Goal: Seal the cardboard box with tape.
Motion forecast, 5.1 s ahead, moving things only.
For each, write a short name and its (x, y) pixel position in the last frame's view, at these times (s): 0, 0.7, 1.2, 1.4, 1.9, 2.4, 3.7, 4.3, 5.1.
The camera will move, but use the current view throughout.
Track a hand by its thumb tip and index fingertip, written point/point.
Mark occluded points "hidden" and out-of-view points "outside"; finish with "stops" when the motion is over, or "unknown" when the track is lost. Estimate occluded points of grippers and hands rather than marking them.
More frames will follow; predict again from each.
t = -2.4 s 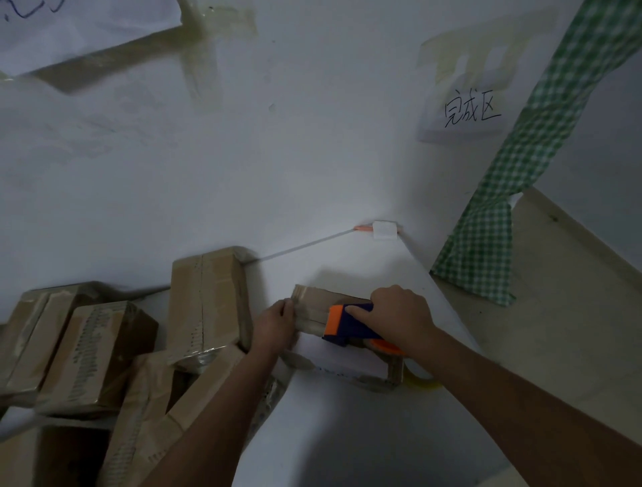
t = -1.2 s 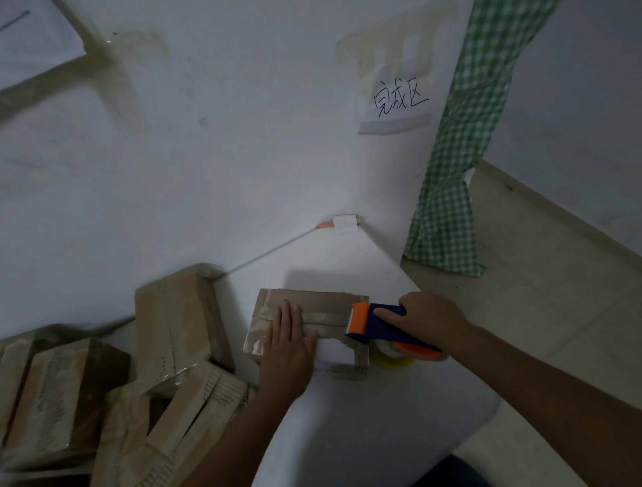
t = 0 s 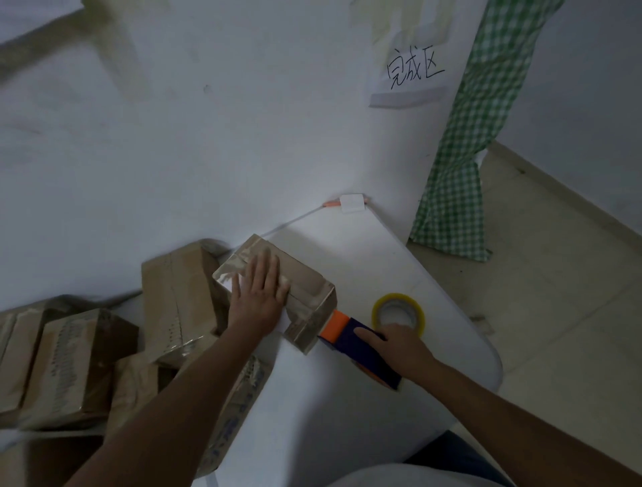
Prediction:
cardboard box with white label: (277, 288) (276, 291) (275, 290) (274, 290) (292, 282) (308, 278) stops
orange and blue tape dispenser: (359, 346) (371, 351) (369, 354) (356, 346) (380, 324) (379, 306) (357, 325) (383, 319) (391, 315)
left hand: (284, 284)/(272, 255) (318, 304)/(299, 274) (325, 309)/(300, 272) (324, 308)/(300, 273) (313, 334)/(321, 281) (313, 331)/(332, 287) (314, 305)/(322, 311) (246, 317)/(252, 323) (260, 317)/(263, 322)
right hand: (357, 329)/(382, 350) (371, 333)/(392, 352) (363, 337)/(393, 353) (343, 324)/(370, 341) (379, 302)/(396, 332) (383, 289)/(402, 317) (354, 308)/(381, 323) (371, 306)/(397, 312) (378, 303)/(406, 309)

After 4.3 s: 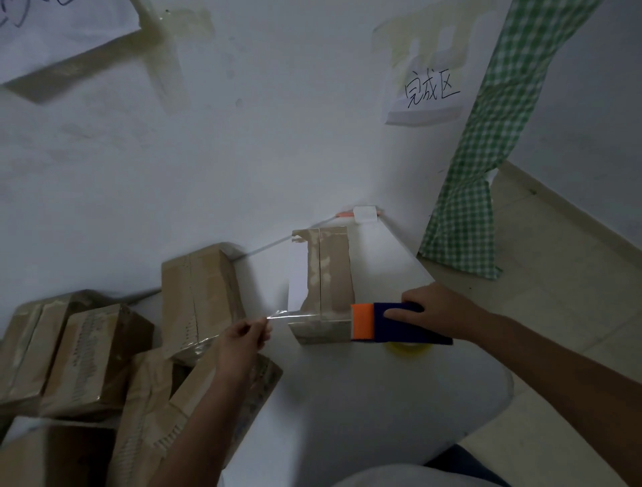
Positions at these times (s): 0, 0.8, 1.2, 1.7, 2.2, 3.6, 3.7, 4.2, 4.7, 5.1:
cardboard box with white label: (321, 283) (321, 283) (321, 283) (319, 274) (318, 273) (315, 273) (311, 273) stops
orange and blue tape dispenser: (396, 324) (404, 322) (397, 320) (371, 330) (367, 331) (399, 337) (398, 335) (383, 333) (376, 378) (376, 390)
left hand: (263, 317)/(268, 323) (275, 318)/(278, 324) (272, 317)/(276, 325) (282, 299)/(265, 306) (253, 288)/(263, 302) (329, 301)/(327, 272) (335, 302)/(334, 277) (338, 311)/(344, 312) (338, 310)/(346, 309) (341, 311)/(351, 310)
right hand: (385, 311)/(410, 319) (391, 310)/(418, 316) (382, 306)/(408, 310) (357, 313)/(389, 326) (357, 314)/(389, 329) (386, 318)/(415, 334) (386, 316)/(413, 332) (373, 313)/(399, 327) (373, 383)/(386, 368) (356, 326)/(362, 314)

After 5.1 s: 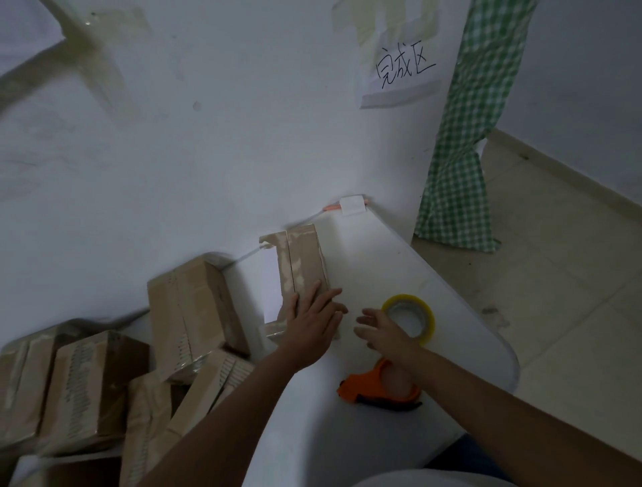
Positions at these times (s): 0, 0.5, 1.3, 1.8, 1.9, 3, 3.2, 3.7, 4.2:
cardboard box with white label: (297, 280) (299, 279) (301, 276) (302, 275) (301, 275) (322, 280) (320, 286) stops
left hand: (334, 313)/(345, 310) (314, 308)/(314, 279) (342, 315)/(317, 287) (332, 327)/(318, 285) (332, 328)/(318, 285) (346, 329)/(341, 285) (279, 291)/(280, 279) (279, 344)/(293, 344) (292, 337)/(298, 339)
right hand: (352, 327)/(357, 313) (360, 319)/(358, 324) (364, 305)/(366, 314) (347, 294)/(351, 302) (345, 297)/(347, 303) (357, 313)/(361, 292) (349, 315)/(352, 283) (324, 341)/(316, 302) (317, 337)/(314, 299)

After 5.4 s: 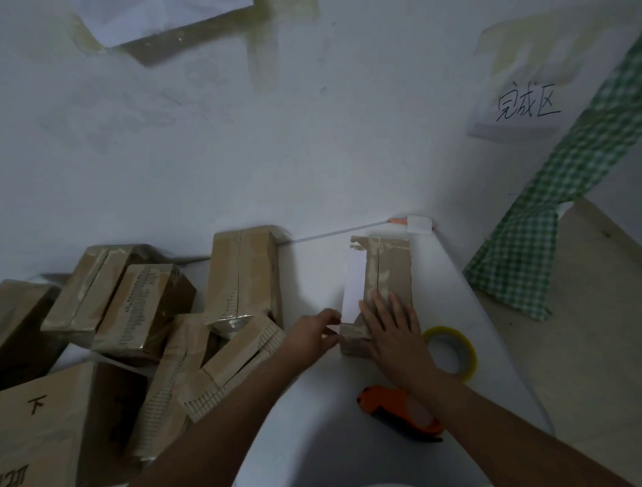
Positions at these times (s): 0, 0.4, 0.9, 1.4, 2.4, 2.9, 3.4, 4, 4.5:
cardboard box with white label: (377, 293) (371, 290) (347, 297) (340, 279) (341, 284) (350, 281) stops
orange and blue tape dispenser: (400, 411) (400, 411) (400, 411) (400, 411) (402, 405) (424, 390) (429, 359) (412, 355) (451, 329)
left hand: (339, 336)/(339, 318) (331, 325)/(335, 294) (362, 324)/(360, 280) (343, 304)/(351, 274) (341, 339)/(364, 303) (340, 342)/(370, 311) (377, 317)/(387, 336) (357, 339)/(363, 345) (299, 319)/(301, 323)
right hand: (362, 340)/(364, 300) (372, 315)/(373, 287) (398, 316)/(408, 304) (395, 297)/(408, 281) (398, 423)/(405, 404) (436, 369)/(446, 395) (429, 342)/(440, 352) (396, 340)/(417, 345) (434, 313)/(456, 318)

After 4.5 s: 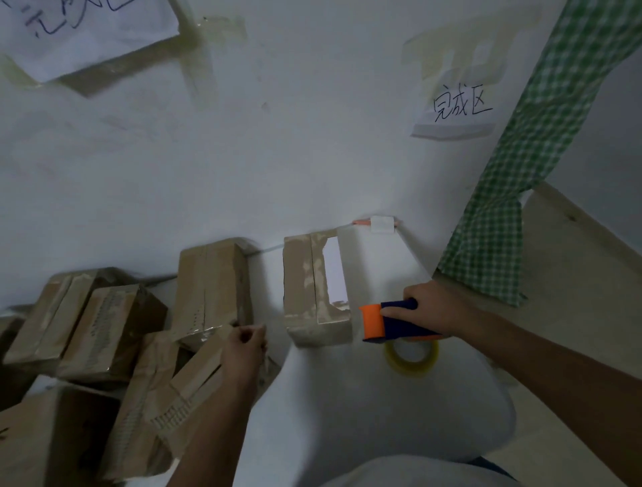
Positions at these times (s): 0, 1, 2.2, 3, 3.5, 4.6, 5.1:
cardboard box with white label: (316, 287) (316, 287) (316, 287) (320, 276) (307, 279) stops
orange and blue tape dispenser: (402, 321) (390, 322) (377, 329) (409, 331) (404, 322) (384, 395) (386, 407)
left hand: (261, 326)/(265, 330) (285, 307)/(260, 310) (252, 286)/(250, 279) (334, 303)/(339, 276) (346, 302)/(351, 293) (347, 305)/(349, 305) (348, 307)/(350, 307)
right hand: (382, 308)/(409, 311) (371, 310)/(399, 313) (361, 315)/(392, 330) (393, 318)/(423, 325) (393, 312)/(416, 312) (388, 398)/(400, 392) (377, 343)/(375, 347)

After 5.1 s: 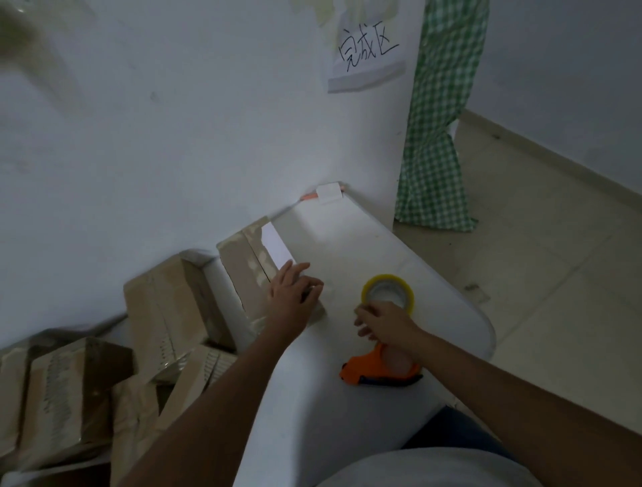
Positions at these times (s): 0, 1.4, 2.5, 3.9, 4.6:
cardboard box with white label: (269, 275) (275, 275) (273, 276) (294, 271) (311, 264)
left hand: (318, 285)/(320, 285) (316, 310)/(296, 274) (319, 316)/(297, 276) (327, 322)/(317, 276) (264, 317)/(279, 320)
right hand: (356, 309)/(355, 314) (342, 284)/(343, 291) (318, 284)/(321, 289) (343, 312)/(338, 264) (298, 315)/(288, 270)

